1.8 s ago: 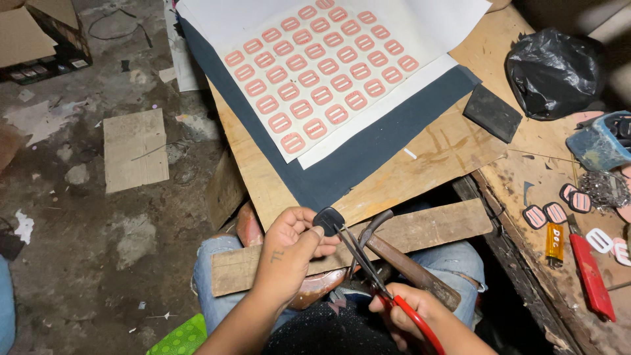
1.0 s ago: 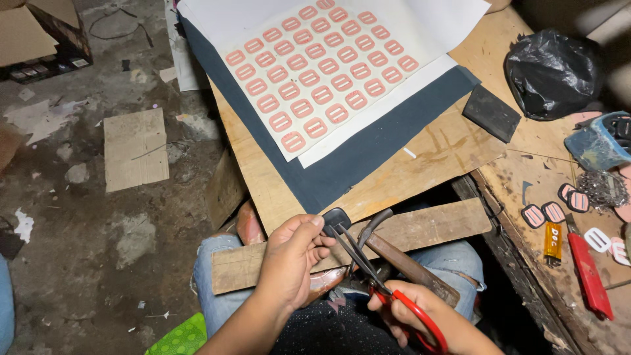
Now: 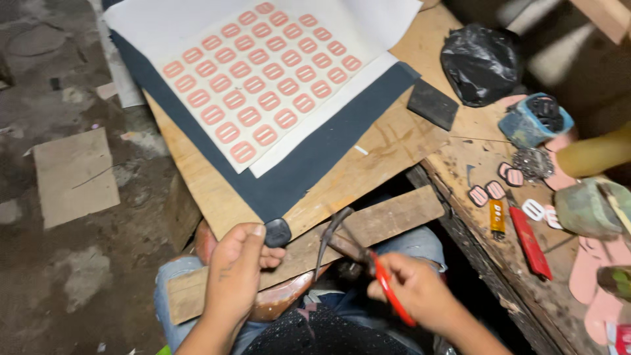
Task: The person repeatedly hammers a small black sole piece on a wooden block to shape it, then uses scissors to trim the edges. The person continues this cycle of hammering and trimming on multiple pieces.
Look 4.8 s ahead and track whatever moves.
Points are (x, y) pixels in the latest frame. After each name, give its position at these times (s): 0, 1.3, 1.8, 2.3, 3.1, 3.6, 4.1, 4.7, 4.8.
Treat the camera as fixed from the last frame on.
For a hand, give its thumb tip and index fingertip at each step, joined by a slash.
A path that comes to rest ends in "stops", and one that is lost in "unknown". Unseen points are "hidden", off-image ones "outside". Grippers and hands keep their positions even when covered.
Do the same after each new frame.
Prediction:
red-handled scissors: (377, 266) (491, 175) stops
wooden-handled hammer: (349, 249) (385, 257) (364, 276) (364, 270) (354, 272) (377, 303) (373, 305) (384, 308) (383, 316)
small black and pink buckle piece: (277, 233) (312, 252) (315, 248) (314, 249) (317, 248) (326, 248) (328, 255) (336, 270) (329, 259)
left hand: (260, 229)/(271, 233) (313, 256)/(313, 240) (316, 250)/(314, 237) (314, 251)/(312, 239) (313, 254)/(315, 238) (318, 256)/(319, 242) (321, 268)/(325, 263) (322, 272)/(325, 266) (318, 263)/(322, 254)
right hand: (371, 292)/(380, 283) (380, 278)/(391, 258) (344, 277)/(347, 272) (340, 276)/(345, 273) (343, 277)/(354, 271) (355, 291)/(361, 282) (350, 300)/(360, 283) (357, 301)/(370, 289) (359, 303)/(370, 288)

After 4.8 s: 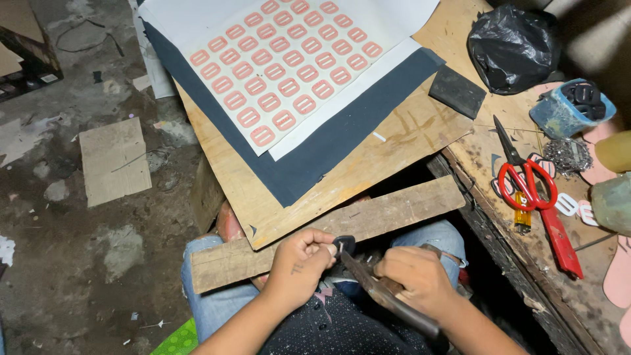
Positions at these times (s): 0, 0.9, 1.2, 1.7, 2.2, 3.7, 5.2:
wooden-handled hammer: (386, 288) (371, 260) (384, 251) (372, 244) (376, 248) (398, 257) (377, 279)
small black and pink buckle piece: (344, 246) (336, 236) (338, 236) (336, 236) (334, 238) (329, 231) (341, 239)
left hand: (332, 249)/(337, 240) (337, 251)/(328, 223) (338, 251)/(336, 231) (339, 252)/(328, 227) (339, 252)/(328, 226) (320, 235)/(323, 222) (331, 249)/(338, 229)
right hand: (371, 288)/(383, 274) (371, 269)/(360, 238) (383, 262)/(374, 230) (374, 261)/(364, 228) (369, 260)/(363, 228) (381, 262)/(382, 248) (357, 280)/(365, 271)

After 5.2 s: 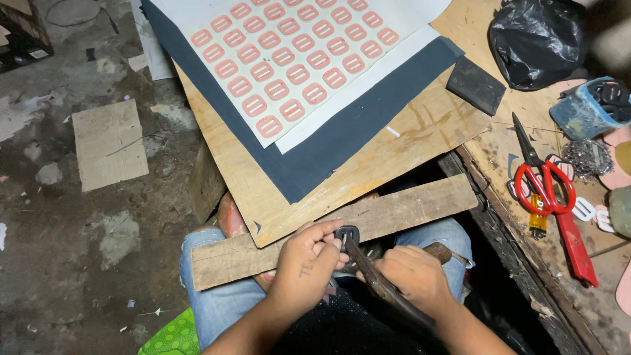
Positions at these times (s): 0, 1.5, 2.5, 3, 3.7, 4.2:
wooden-handled hammer: (385, 280) (378, 284) (377, 280) (413, 242) (369, 258) (370, 259)
small black and pink buckle piece: (347, 237) (337, 251) (348, 254) (341, 236) stops
left hand: (337, 247)/(343, 226) (339, 255)/(344, 246) (335, 254)/(347, 250) (334, 260)/(343, 243) (338, 254)/(336, 243) (338, 254)/(337, 246)
right hand: (364, 281)/(372, 272) (351, 282)/(364, 275) (351, 282)/(367, 277) (395, 258)/(398, 235) (377, 267)/(358, 236) (367, 262)/(354, 235)

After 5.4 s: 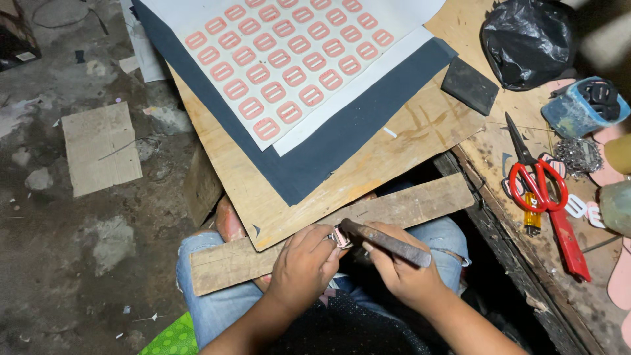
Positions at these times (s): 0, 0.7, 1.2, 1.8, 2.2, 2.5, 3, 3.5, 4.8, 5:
red-handled scissors: (528, 165) (528, 165) (528, 165) (528, 165) (528, 165) (528, 165) (528, 165) (528, 165) (485, 139) (471, 138)
wooden-handled hammer: (385, 245) (366, 246) (377, 249) (367, 239) (380, 236) (367, 228) (385, 244) stops
small black and pink buckle piece: (341, 237) (336, 238) (339, 234) (336, 239) (339, 237) (332, 229) (341, 240) (463, 163) hidden hidden
left hand: (338, 253)/(335, 244) (339, 255)/(337, 244) (340, 255)/(337, 248) (338, 255)/(335, 246) (334, 243)/(333, 235) (323, 238)/(323, 222) (329, 246)/(332, 231) (311, 252)/(312, 243) (305, 252)/(305, 239) (305, 253)/(305, 239)
right hand: (367, 247)/(362, 228) (350, 244)/(348, 228) (359, 252)/(354, 240) (349, 240)/(348, 231) (374, 245)/(380, 221) (358, 240)/(366, 218) (359, 247)/(358, 227) (471, 159)/(472, 150) (472, 148)/(495, 145) (468, 142)/(486, 142)

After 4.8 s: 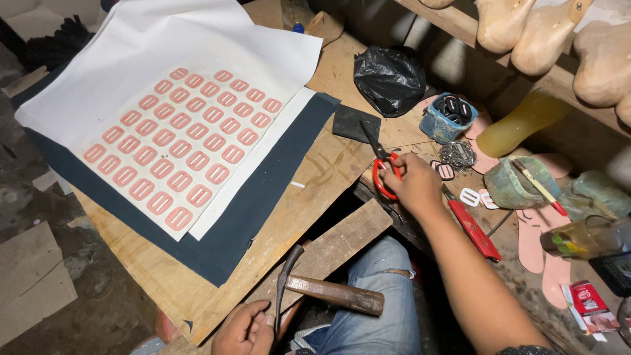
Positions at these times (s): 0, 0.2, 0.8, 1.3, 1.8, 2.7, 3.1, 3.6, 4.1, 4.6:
red-handled scissors: (385, 161) (374, 163) (377, 161) (375, 159) (347, 207) (321, 309) (325, 306) (325, 307) (323, 310) (313, 316)
small black and pink buckle piece: (446, 172) (446, 172) (413, 168) (266, 299) (247, 278) (245, 289) (246, 290) (247, 289) (242, 283) (243, 284)
left hand: (268, 318)/(264, 304) (268, 318)/(264, 304) (274, 316)/(270, 302) (264, 296)/(264, 281) (244, 285)/(238, 274) (234, 286)/(241, 272) (236, 287)/(243, 272) (238, 288)/(243, 275) (241, 290)/(240, 269) (241, 291)/(239, 276)
right hand: (379, 170)/(397, 162) (375, 166)/(389, 162) (417, 171)/(419, 168) (375, 172)/(385, 157) (357, 223)/(353, 206) (336, 307)/(329, 331) (333, 317)/(332, 325) (335, 320)/(345, 326) (333, 328)/(331, 329) (318, 345)/(322, 319)

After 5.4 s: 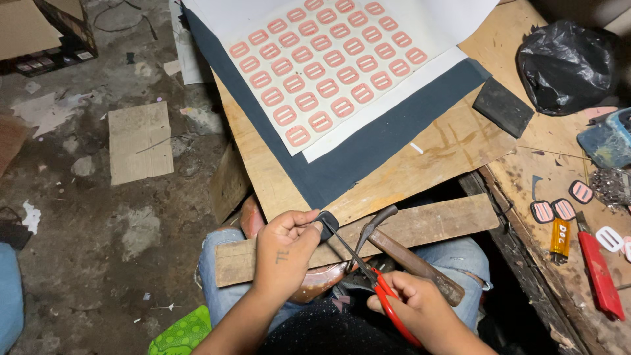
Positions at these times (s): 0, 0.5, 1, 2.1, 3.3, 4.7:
small black and pink buckle piece: (326, 225) (325, 224) (327, 219) (329, 222) (332, 209) (331, 222)
left hand: (317, 226)/(320, 216) (316, 222)/(318, 214) (313, 218)/(319, 216) (317, 212)/(323, 220) stops
right hand: (371, 306)/(377, 302) (373, 304)/(380, 290) (383, 303)/(373, 300) (389, 297)/(397, 299) (387, 282)/(377, 292) (391, 287)/(380, 298)

